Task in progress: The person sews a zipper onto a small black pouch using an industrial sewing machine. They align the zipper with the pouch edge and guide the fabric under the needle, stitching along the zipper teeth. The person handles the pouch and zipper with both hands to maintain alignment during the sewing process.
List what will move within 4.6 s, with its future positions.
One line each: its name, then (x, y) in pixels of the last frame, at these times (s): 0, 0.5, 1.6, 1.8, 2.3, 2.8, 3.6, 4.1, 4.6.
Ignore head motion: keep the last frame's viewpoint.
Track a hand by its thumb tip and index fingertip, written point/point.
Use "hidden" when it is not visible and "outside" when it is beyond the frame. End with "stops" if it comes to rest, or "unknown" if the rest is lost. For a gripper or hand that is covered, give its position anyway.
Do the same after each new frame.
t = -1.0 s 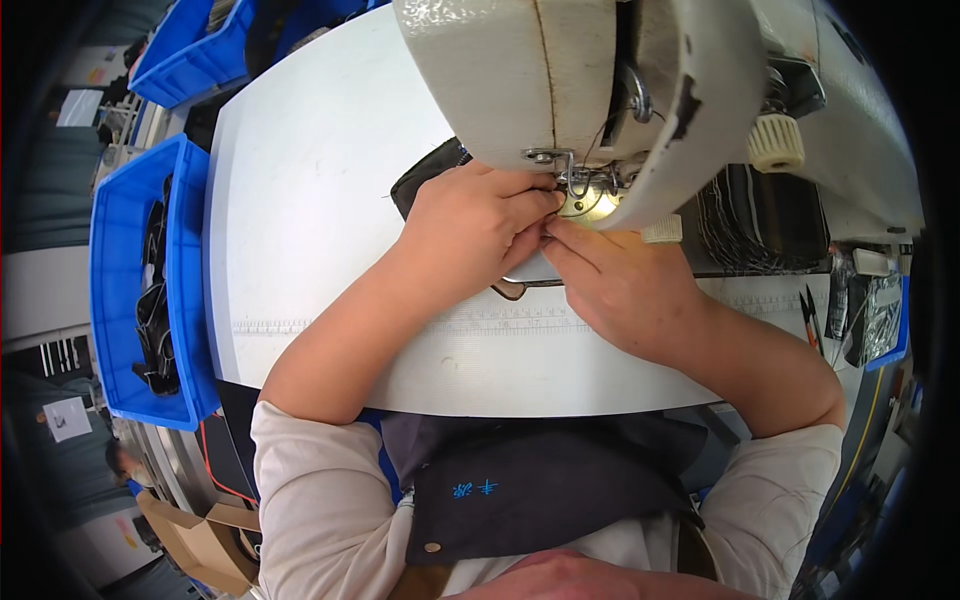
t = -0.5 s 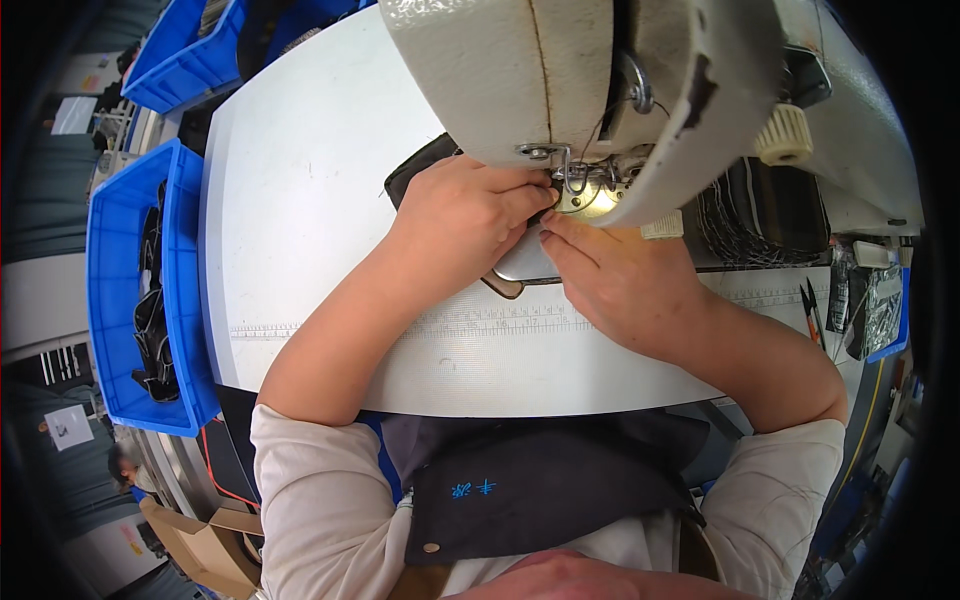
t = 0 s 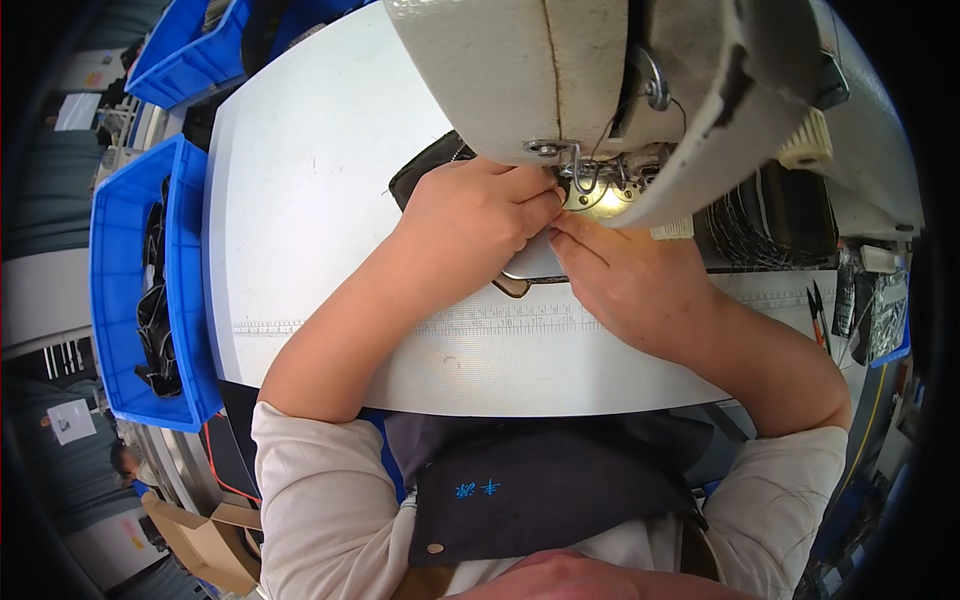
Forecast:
small black zippered pouch: (468, 201) (475, 213) (485, 224) (499, 229) (495, 240) (500, 238) (495, 237) (497, 237) (505, 237)
left hand: (527, 219)/(549, 197) (536, 221)/(552, 191) (544, 217)/(548, 195) (526, 211)/(537, 185) (536, 198)/(549, 197) (543, 220)/(553, 188) (494, 172)/(488, 139) (502, 188)/(495, 142) (507, 190)/(503, 140)
right hand: (588, 267)/(572, 239) (592, 258)/(580, 236) (594, 245)/(588, 230) (601, 245)/(588, 226) (582, 276)/(569, 262) (573, 292)/(580, 290) (575, 294)/(585, 292) (578, 293)/(585, 294) (592, 293)/(589, 284)

